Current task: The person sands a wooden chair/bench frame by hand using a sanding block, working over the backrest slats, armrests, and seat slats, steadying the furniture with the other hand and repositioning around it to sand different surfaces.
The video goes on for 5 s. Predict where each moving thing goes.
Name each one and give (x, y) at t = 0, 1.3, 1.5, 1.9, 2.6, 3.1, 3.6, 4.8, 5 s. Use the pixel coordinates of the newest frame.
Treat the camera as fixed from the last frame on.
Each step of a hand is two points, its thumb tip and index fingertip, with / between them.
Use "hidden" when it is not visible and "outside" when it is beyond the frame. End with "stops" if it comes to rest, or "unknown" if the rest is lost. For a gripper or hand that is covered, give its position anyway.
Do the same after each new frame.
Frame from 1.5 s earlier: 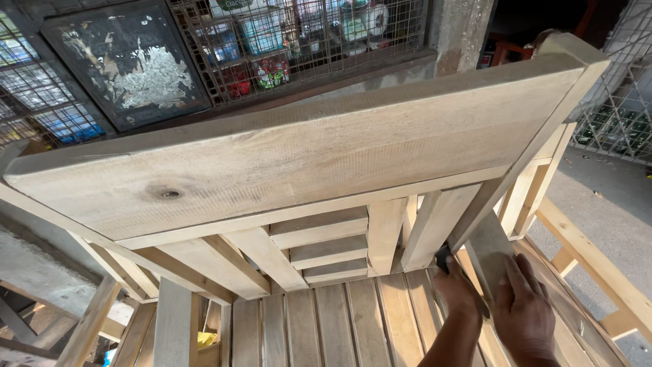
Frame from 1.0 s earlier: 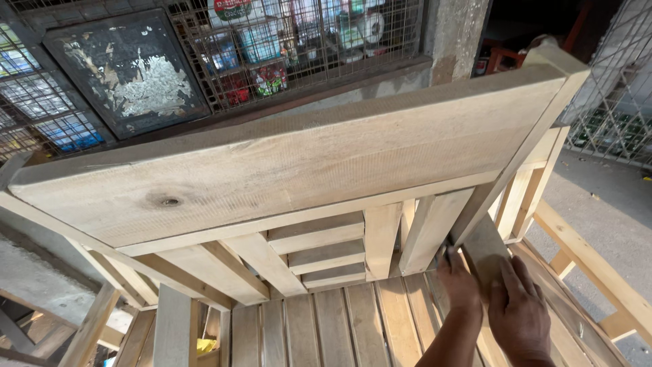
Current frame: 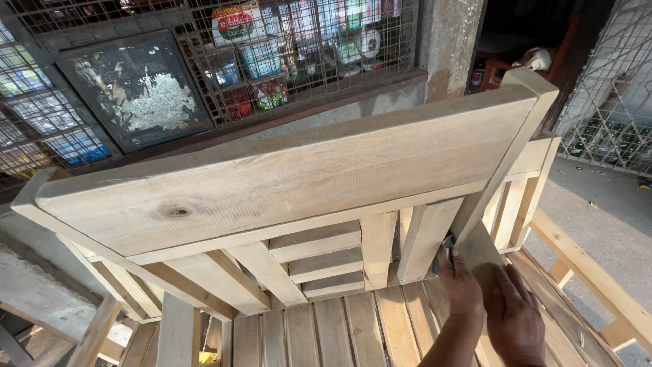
dark gray sandpaper sheet: (444, 251) (448, 254) (446, 258) (447, 254) (571, 160) (476, 151) (470, 145) (483, 248) (489, 269)
left hand: (453, 243)/(456, 230) (455, 243)/(453, 230) (449, 250)/(449, 240) (450, 252)/(455, 248) (575, 193)/(637, 147) (497, 185)/(504, 149) (493, 166)/(511, 130) (505, 267)/(496, 222) (519, 291)/(497, 241)
right hand: (491, 284)/(497, 264) (507, 289)/(506, 267) (508, 292)/(507, 269) (500, 287)/(502, 264) (489, 285)/(494, 260) (491, 285)/(493, 259) (489, 286)/(494, 260) (562, 333)/(569, 309) (559, 331)/(563, 306)

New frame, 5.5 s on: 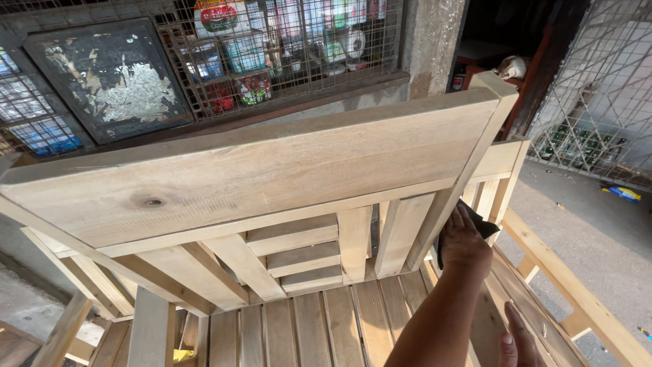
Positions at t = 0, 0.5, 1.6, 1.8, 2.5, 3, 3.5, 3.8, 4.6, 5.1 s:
dark gray sandpaper sheet: (466, 226) (466, 218) (458, 285) (441, 278) (442, 268) (461, 257) (460, 258) (471, 305) (528, 364) (499, 285)
left hand: (482, 244)/(459, 202) (473, 244)/(465, 214) (491, 290)/(465, 252) (483, 300)/(459, 264) (475, 283)/(457, 250) (498, 271)/(468, 227) (491, 280)/(471, 235) (495, 309)/(484, 306) (406, 352)/(392, 319) (408, 356)/(394, 321)
right hand: (513, 330)/(514, 306) (507, 329)/(505, 308) (511, 330)/(510, 309) (517, 328)/(518, 307) (532, 318)/(521, 304) (529, 315)/(522, 301) (529, 315)/(517, 301) (552, 334)/(552, 318) (494, 348)/(508, 316) (477, 308)/(472, 277)

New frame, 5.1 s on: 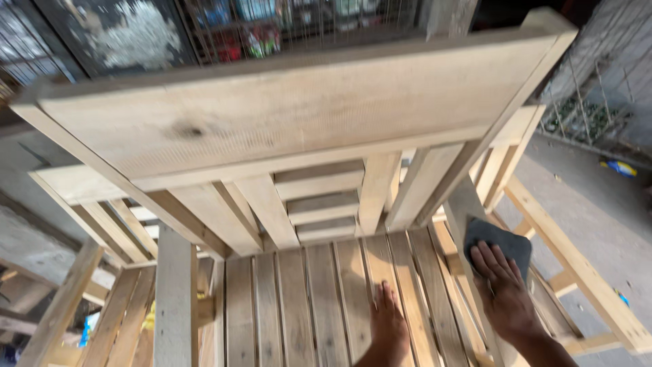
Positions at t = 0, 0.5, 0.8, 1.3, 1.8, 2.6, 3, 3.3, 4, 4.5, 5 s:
dark gray sandpaper sheet: (498, 251) (486, 225) (486, 208) (484, 204) (514, 313) (504, 296) (490, 262) (513, 307) (486, 221) (480, 217) (507, 306)
left hand: (403, 310)/(392, 279) (401, 323)/(395, 285) (398, 336)/(396, 291) (403, 344)/(394, 298) (407, 337)/(395, 291) (402, 328)/(393, 286) (400, 323)/(394, 283) (410, 335)/(399, 289) (408, 329)/(405, 285) (411, 330)/(405, 281) (414, 319)/(406, 279)
right hand: (474, 270)/(473, 242) (461, 244)/(456, 216) (456, 219)/(456, 192) (460, 215)/(459, 187) (495, 345)/(481, 312) (480, 327)/(468, 297) (469, 295)/(459, 265) (491, 339)/(480, 313) (480, 276)/(487, 267) (473, 265)/(480, 258) (505, 342)/(507, 331)

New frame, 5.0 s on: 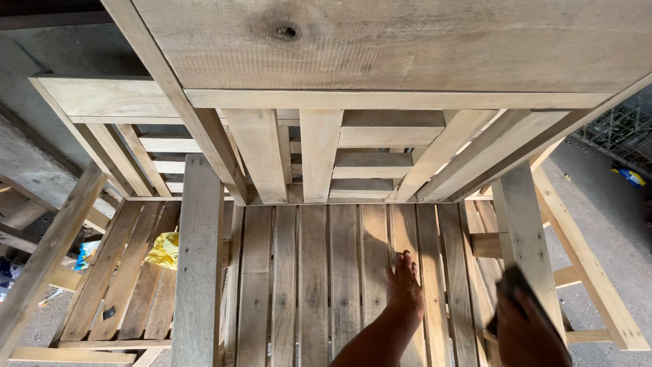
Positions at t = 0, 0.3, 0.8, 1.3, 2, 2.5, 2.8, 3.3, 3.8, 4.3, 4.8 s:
dark gray sandpaper sheet: (517, 298) (513, 284) (502, 257) (511, 260) (489, 196) (492, 173) (513, 186) (520, 185) (467, 321) outside (469, 333)
left hand: (417, 295)/(415, 256) (414, 304)/(411, 259) (402, 299)/(404, 262) (402, 297)/(399, 263) (444, 222)/(450, 212) (445, 205)/(458, 194) (455, 210)/(469, 205) (442, 221)/(469, 216) (458, 210)/(474, 209) (476, 222)/(478, 199) (471, 207)/(480, 188)
right hand: (509, 332)/(512, 321) (502, 341)/(507, 322) (485, 296)/(477, 264) (477, 280)/(479, 241) (447, 210)/(466, 177) (474, 172)/(491, 141) (505, 183)/(486, 199) (500, 184)/(489, 186) (450, 365)/(441, 317) outside outside/(450, 315)

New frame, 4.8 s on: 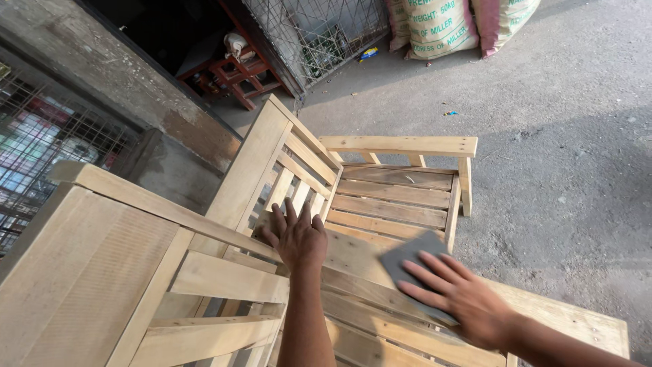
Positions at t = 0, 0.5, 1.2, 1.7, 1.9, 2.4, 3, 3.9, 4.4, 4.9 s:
dark gray sandpaper sheet: (422, 272) (390, 257) (438, 276) (411, 268) (526, 304) (448, 278) (454, 292) (507, 295) (578, 306) (562, 293)
left hand: (316, 218)/(305, 201) (314, 218)/(300, 205) (327, 220)/(312, 212) (328, 221)/(308, 211) (332, 220)/(311, 210) (332, 221)/(314, 213) (333, 221)/(317, 213) (363, 217)/(348, 215) (377, 220)/(367, 243) (376, 220)/(366, 240)
right hand: (451, 316)/(401, 283) (398, 286)/(359, 254) (453, 320)/(416, 277) (425, 308)/(396, 266) (519, 338)/(483, 284) (464, 327)/(424, 283) (472, 328)/(424, 301) (514, 345)/(474, 293) (561, 351)/(548, 299) (539, 328)/(522, 278)

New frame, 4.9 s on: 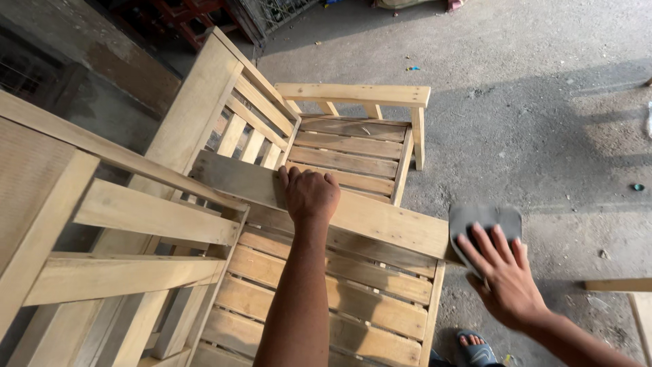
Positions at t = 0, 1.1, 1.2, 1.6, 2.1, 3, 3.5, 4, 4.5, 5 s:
dark gray sandpaper sheet: (486, 234) (517, 254) (517, 244) (510, 239) (504, 213) (437, 218) (404, 234) (417, 239) (483, 252) (444, 234)
left hand: (328, 170)/(318, 190) (331, 170)/(319, 192) (331, 168)/(319, 190) (329, 166)/(317, 187) (352, 175)/(339, 194) (353, 175)/(344, 194) (352, 176)/(341, 194) (337, 170)/(327, 183) (318, 171)/(309, 175) (334, 171)/(320, 167)
right hand: (464, 264)/(455, 222) (509, 269)/(526, 242) (503, 261)/(519, 235) (497, 267)/(511, 233) (492, 243)/(493, 215) (451, 248)/(420, 221) (420, 260)/(388, 248) (433, 262)/(397, 251) (483, 286)/(462, 271) (432, 264)/(414, 248)

